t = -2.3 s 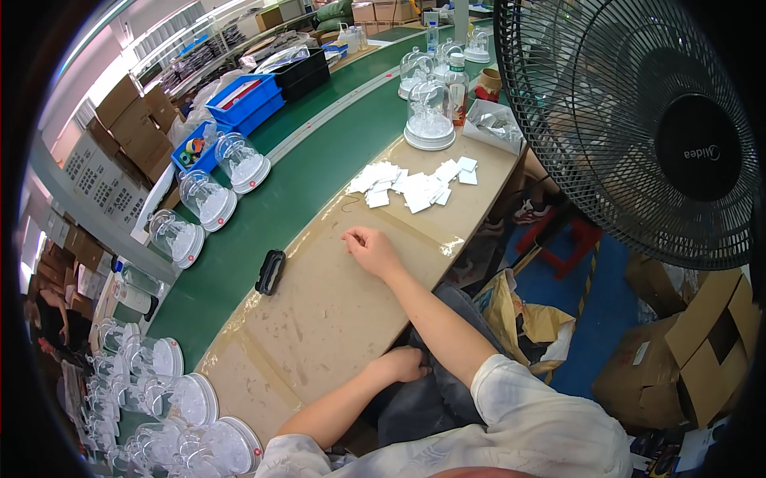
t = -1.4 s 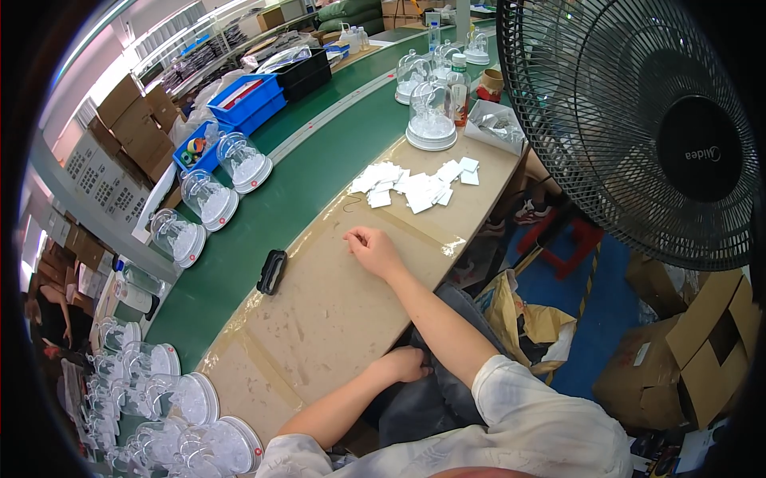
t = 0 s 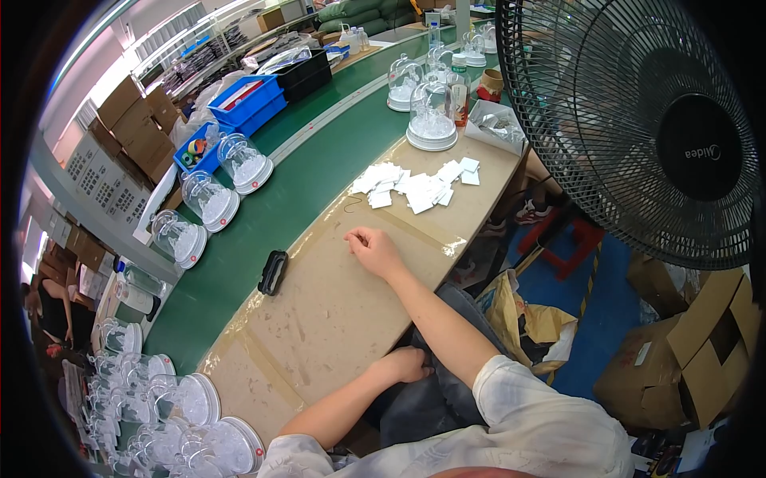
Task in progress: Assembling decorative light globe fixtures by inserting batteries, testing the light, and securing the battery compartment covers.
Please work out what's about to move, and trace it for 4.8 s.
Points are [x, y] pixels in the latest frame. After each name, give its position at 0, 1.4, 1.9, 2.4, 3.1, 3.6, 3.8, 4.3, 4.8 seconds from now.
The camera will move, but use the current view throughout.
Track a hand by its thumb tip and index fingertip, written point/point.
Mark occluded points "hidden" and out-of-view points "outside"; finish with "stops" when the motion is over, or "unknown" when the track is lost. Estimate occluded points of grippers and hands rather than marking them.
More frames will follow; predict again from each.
right hand: [351, 238]/[348, 239] [351, 238]/[348, 240] [420, 201]/[417, 194] [410, 210]/[425, 192] [433, 193]/[435, 180] [449, 191]/[430, 180] [448, 191]/[429, 182] [432, 190]/[421, 184] [431, 190]/[420, 185]

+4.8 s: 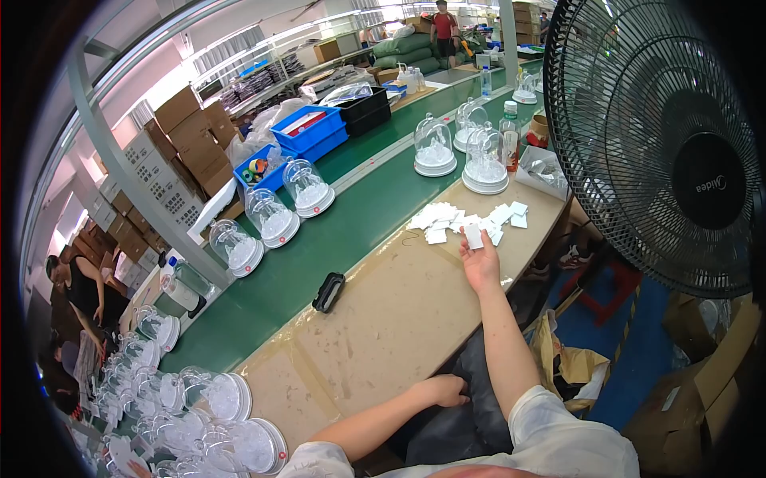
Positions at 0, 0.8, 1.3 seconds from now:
right hand: [484, 231]/[473, 225] [469, 234]/[457, 228] [471, 232]/[459, 232]

